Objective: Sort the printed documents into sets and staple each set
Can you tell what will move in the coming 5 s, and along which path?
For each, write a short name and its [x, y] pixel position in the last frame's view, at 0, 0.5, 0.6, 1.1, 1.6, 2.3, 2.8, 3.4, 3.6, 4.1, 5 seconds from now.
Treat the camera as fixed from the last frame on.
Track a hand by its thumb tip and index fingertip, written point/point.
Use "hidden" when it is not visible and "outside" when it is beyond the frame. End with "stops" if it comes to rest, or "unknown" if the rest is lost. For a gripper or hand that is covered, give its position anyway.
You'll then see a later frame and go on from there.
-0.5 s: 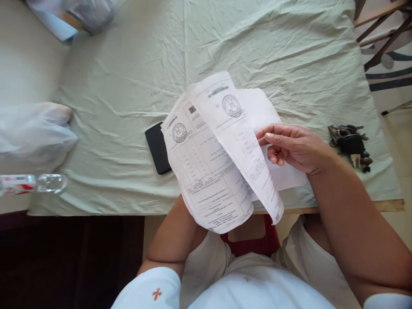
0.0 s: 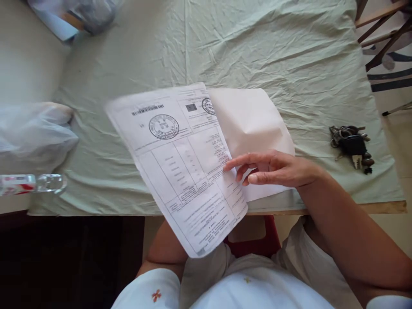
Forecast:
stack of printed white documents: [240, 178] [251, 197] [258, 205] [263, 200] [271, 203] [267, 211] [269, 215] [266, 216] [267, 216] [267, 215] [270, 218]
right hand: [251, 184]/[227, 171] [299, 106]/[295, 108] [309, 95]/[303, 100] [275, 131]/[268, 135] [269, 137]/[269, 146] [258, 142]/[251, 146] [258, 147]/[254, 147] [256, 149]/[253, 150] [253, 148]/[252, 153] [254, 145]/[248, 150] [251, 149]/[247, 150]

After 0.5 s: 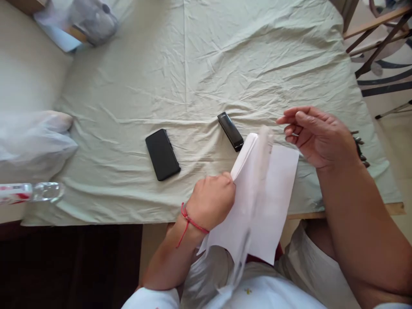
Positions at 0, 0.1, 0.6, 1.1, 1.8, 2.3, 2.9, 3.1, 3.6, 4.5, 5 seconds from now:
stack of printed white documents: [251, 202] [258, 210] [263, 205] [271, 208] [267, 216] [269, 220] [266, 221] [267, 221] [267, 220] [270, 223] [270, 225]
left hand: [225, 186]/[223, 189] [223, 185]/[222, 191] [243, 180]/[237, 189] [244, 157]/[242, 171] [243, 152]/[242, 164] [241, 157]/[235, 169] [243, 158]/[242, 169] [240, 157]/[242, 169] [239, 156]/[233, 169] [244, 159]/[243, 170] [241, 160]/[239, 170]
right hand: [293, 113]/[290, 115] [302, 103]/[297, 108] [272, 136]/[265, 140] [266, 142]/[267, 151] [256, 148]/[249, 151] [256, 152]/[252, 152] [254, 154]/[251, 155] [251, 153]/[251, 158] [253, 151]/[247, 156] [250, 154]/[245, 155] [252, 154]/[249, 158]

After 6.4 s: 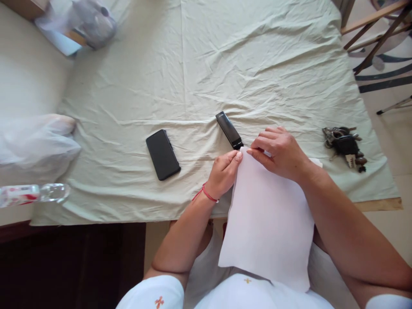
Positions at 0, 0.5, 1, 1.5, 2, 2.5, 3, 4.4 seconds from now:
stack of printed white documents: [269, 217] [268, 217] [267, 215] [267, 213] [275, 204] [286, 216] [304, 208] [299, 190]
left hand: [244, 152]/[235, 168] [244, 152]/[238, 166] [240, 148]/[234, 163] [239, 152]/[238, 160] [252, 167]/[250, 170] [253, 165]/[250, 180] [229, 156]/[230, 158] [218, 155]/[237, 138]
right hand: [248, 149]/[256, 155] [247, 148]/[242, 149] [250, 149]/[252, 155] [251, 149]/[254, 156] [266, 140]/[267, 148] [265, 144]/[266, 149] [259, 145]/[267, 152] [250, 133]/[255, 140]

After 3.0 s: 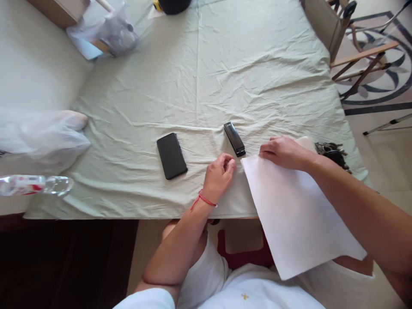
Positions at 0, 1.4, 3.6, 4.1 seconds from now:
stack of printed white documents: [299, 210] [295, 195] [217, 116] [256, 139]
left hand: [235, 161]/[235, 163] [225, 159]/[243, 146] unknown
right hand: [261, 153]/[268, 159] [254, 142]/[258, 148] [285, 148]/[290, 148] [282, 146]/[278, 147]

